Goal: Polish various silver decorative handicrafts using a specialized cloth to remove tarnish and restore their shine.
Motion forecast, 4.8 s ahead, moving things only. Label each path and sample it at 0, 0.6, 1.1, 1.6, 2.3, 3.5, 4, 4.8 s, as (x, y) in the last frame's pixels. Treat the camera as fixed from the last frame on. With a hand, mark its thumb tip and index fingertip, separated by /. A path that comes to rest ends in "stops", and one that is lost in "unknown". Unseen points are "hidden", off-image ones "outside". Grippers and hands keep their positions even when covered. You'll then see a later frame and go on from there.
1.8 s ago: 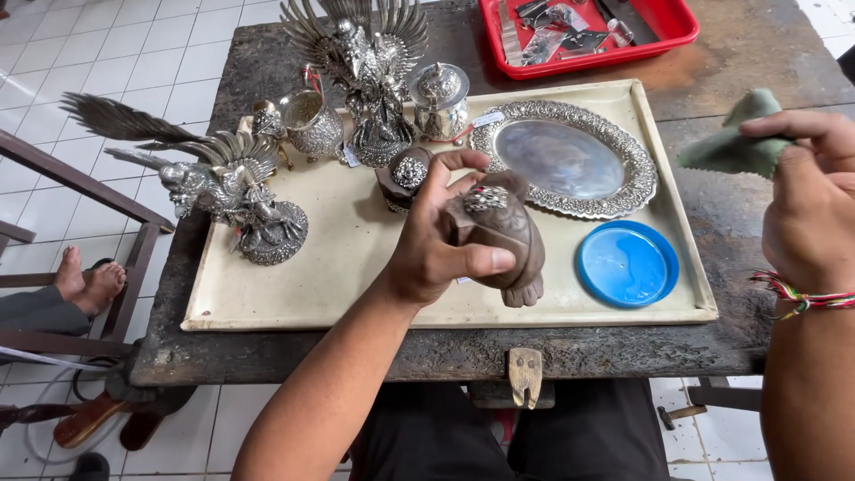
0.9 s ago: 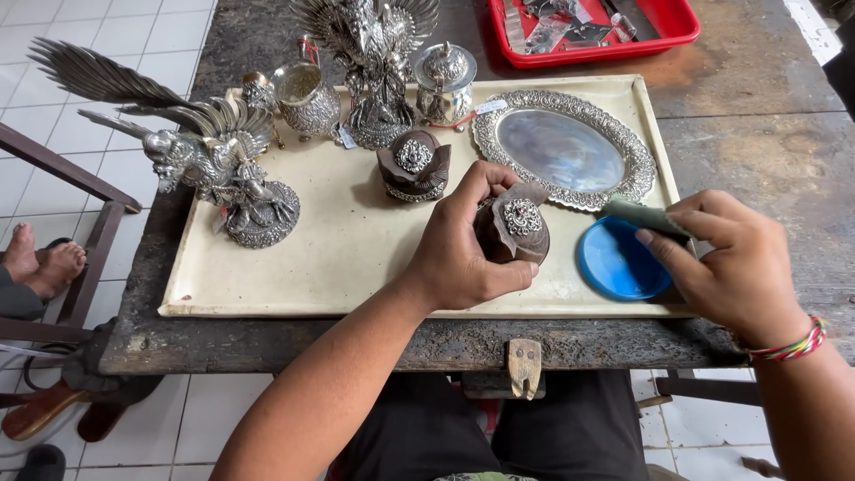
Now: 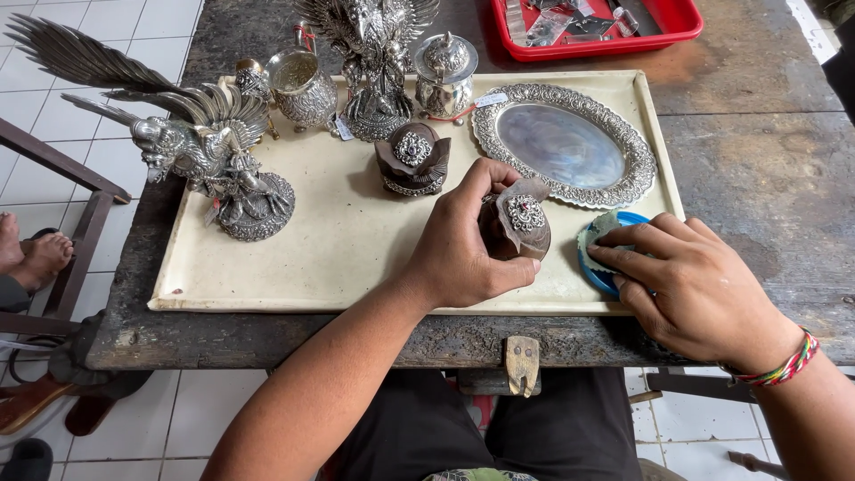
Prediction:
brown wooden ornament with silver top: (516, 223) (521, 236) (513, 230) (477, 222) (469, 217) (482, 252) (492, 242) (504, 221)
green polishing cloth: (601, 238) (644, 221) (601, 165) (509, 209) (508, 215) (513, 250) (534, 249) (516, 204)
left hand: (530, 265)/(520, 188) (547, 274)/(545, 205) (541, 263)/(526, 193) (509, 253)/(495, 183) (524, 249)/(495, 181) (529, 292)/(512, 223) (537, 282)/(499, 184) (512, 188)/(495, 164)
right hand: (623, 284)/(588, 253) (695, 204)/(688, 227) (648, 236)/(626, 226) (542, 285)/(513, 219) (547, 296)/(513, 226) (542, 346)/(509, 265) (557, 328)/(521, 263) (500, 287)/(523, 192)

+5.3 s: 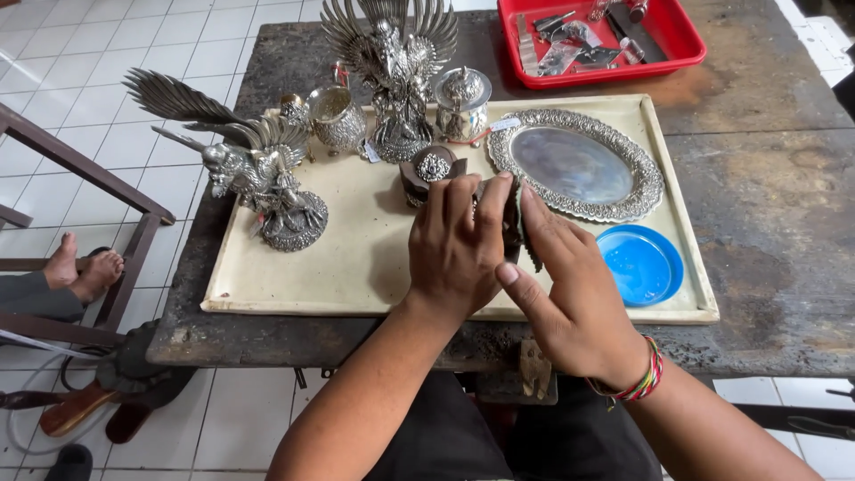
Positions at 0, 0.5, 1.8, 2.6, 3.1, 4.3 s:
brown wooden ornament with silver top: (508, 227) (499, 241) (520, 255) (479, 224) (504, 233) (499, 247)
green polishing cloth: (524, 224) (508, 217) (628, 224) (505, 221) (527, 231) (493, 195)
left hand: (504, 194)/(503, 176) (492, 189)/(489, 172) (552, 271)/(519, 200) (453, 206)/(498, 178) (494, 230)/(533, 199) (504, 250)/(512, 239)
right hand: (503, 272)/(519, 192) (498, 289)/(513, 201) (696, 229)/(660, 217) (501, 325)/(511, 256) (540, 328)/(528, 259) (505, 289)/(493, 219)

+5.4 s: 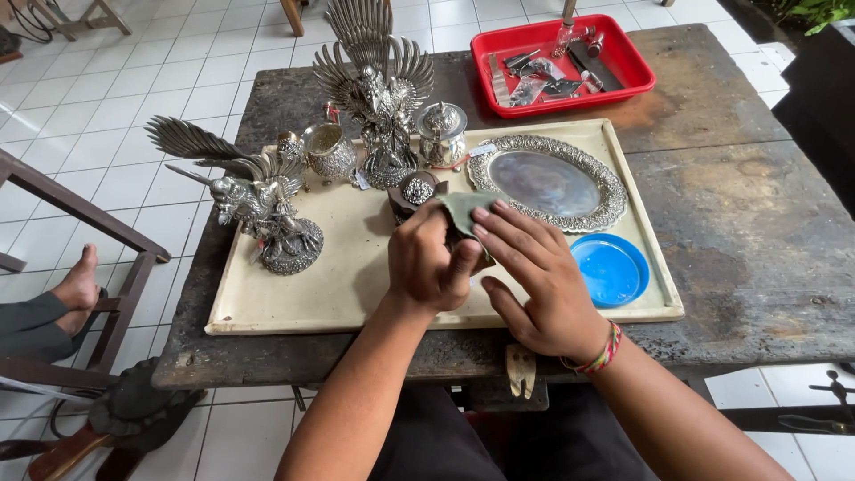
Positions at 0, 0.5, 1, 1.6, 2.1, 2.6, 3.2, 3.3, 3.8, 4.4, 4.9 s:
brown wooden ornament with silver top: (462, 240) (471, 245) (465, 246) (492, 244) (489, 272) (490, 258) (497, 270) (490, 265) (460, 255) (448, 237) (446, 251)
green polishing cloth: (468, 214) (464, 204) (470, 213) (516, 211) (498, 243) (530, 254) (531, 262) (520, 258) (494, 250) (486, 261) (467, 238)
left hand: (470, 247)/(475, 211) (492, 263)/(476, 201) (485, 264)/(471, 235) (494, 289)/(495, 215) (496, 307)/(503, 238) (434, 293)/(508, 238) (472, 288)/(514, 242) (474, 295)/(506, 236) (472, 296)/(474, 210) (443, 287)/(457, 207) (414, 257)/(458, 220)
right hand: (485, 280)/(472, 233) (481, 278)/(473, 221) (485, 283)/(476, 236) (490, 275)/(511, 221) (483, 289)/(536, 250) (545, 288)/(541, 227) (532, 255)/(563, 227) (520, 274)/(533, 252) (489, 300)/(482, 258) (485, 302)/(478, 265) (469, 299)/(456, 247)

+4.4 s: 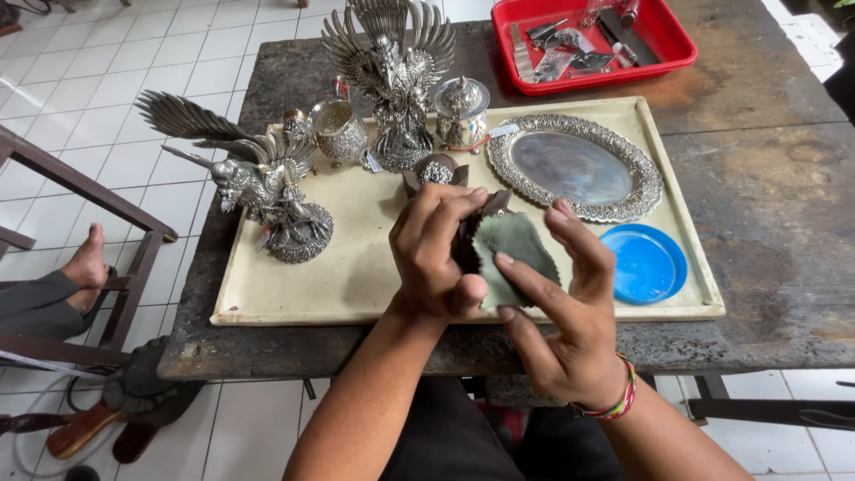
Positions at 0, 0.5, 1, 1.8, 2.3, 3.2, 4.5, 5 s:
brown wooden ornament with silver top: (476, 234) (471, 249) (463, 232) (453, 213) (449, 213) (487, 205) (497, 230) (450, 206)
green polishing cloth: (513, 259) (494, 234) (488, 235) (485, 242) (488, 240) (530, 219) (511, 195) (493, 227)
left hand: (473, 294)/(483, 199) (439, 258)/(483, 212) (444, 258)/(477, 212) (358, 199)/(437, 184) (369, 186)/(433, 170) (468, 215)/(489, 172) (501, 234)/(497, 195) (428, 187)/(449, 167)
right hand: (511, 303)/(505, 264) (495, 301)/(482, 244) (489, 287)/(473, 234) (470, 334)/(489, 254) (465, 336)/(499, 240) (507, 259)/(540, 204) (520, 251)/(475, 202) (499, 315)/(494, 246)

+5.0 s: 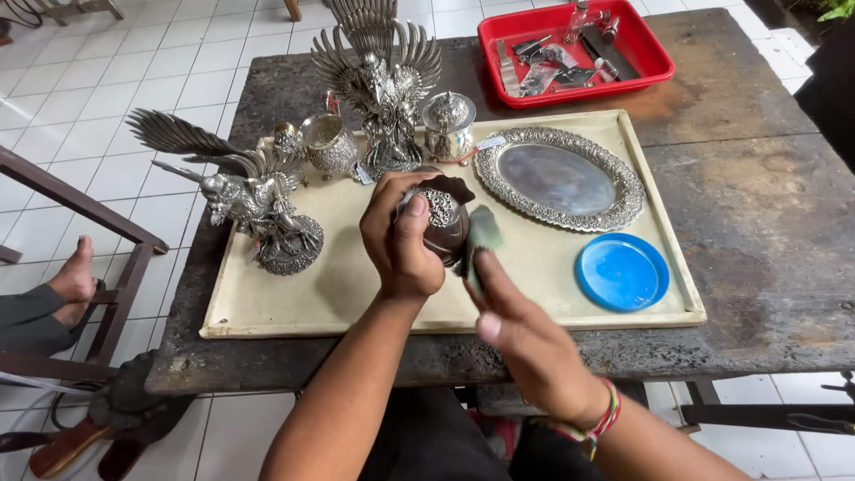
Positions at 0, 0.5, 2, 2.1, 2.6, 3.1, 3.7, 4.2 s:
brown wooden ornament with silver top: (438, 220) (422, 238) (475, 236) (472, 236) (468, 240) (470, 246) (475, 265) (481, 271)
green polishing cloth: (481, 240) (459, 286) (514, 211) (513, 218) (505, 257) (485, 230) (467, 222) (492, 245)
left hand: (416, 203)/(437, 183) (378, 212)/(419, 195) (458, 219)/(458, 194) (453, 212)/(468, 196) (447, 203)/(450, 210) (449, 211)/(452, 219) (458, 223)/(469, 205) (461, 223)/(470, 252)
right hand: (488, 327)/(482, 258) (410, 382)/(436, 321) (508, 258)/(502, 224) (504, 257)/(515, 234) (507, 284)/(503, 244) (484, 281)/(477, 217) (476, 316)/(469, 211) (478, 319)/(476, 230)

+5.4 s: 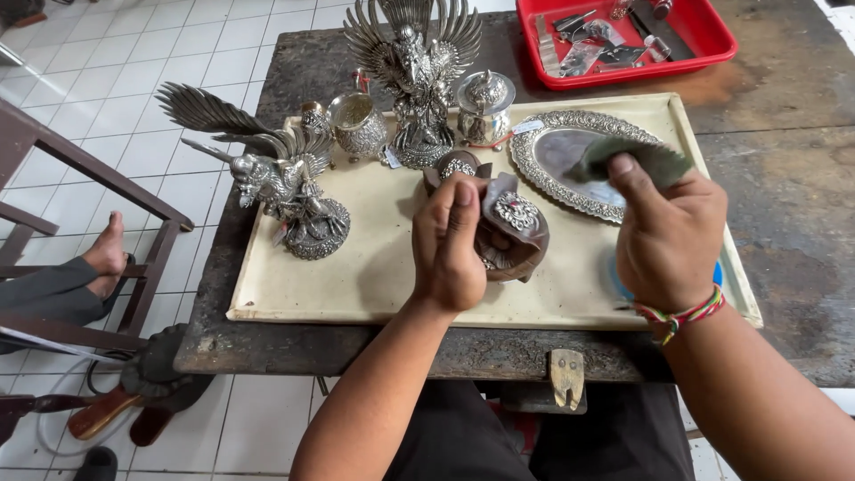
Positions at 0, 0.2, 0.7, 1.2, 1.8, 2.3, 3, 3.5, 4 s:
brown wooden ornament with silver top: (510, 232) (517, 253) (518, 263) (514, 257) (510, 253) (512, 252) (519, 240) (505, 244) (494, 242)
green polishing cloth: (631, 162) (520, 211) (521, 247) (517, 223) (511, 207) (528, 226) (516, 199) (529, 213) (517, 206)
left hand: (466, 189)/(486, 222) (489, 196)/(490, 235) (485, 196)/(510, 234) (472, 187)/(499, 230) (469, 184)/(492, 224) (478, 200)/(491, 236) (489, 203)/(498, 237) (458, 185)/(467, 241) (448, 180)/(453, 237)
right hand: (613, 158)/(609, 158) (557, 245)/(519, 199) (494, 319)/(497, 213) (491, 297)/(507, 199) (492, 297)/(507, 210) (492, 290)/(499, 210) (495, 259)/(536, 171) (497, 279)/(543, 231) (486, 278)/(532, 221)

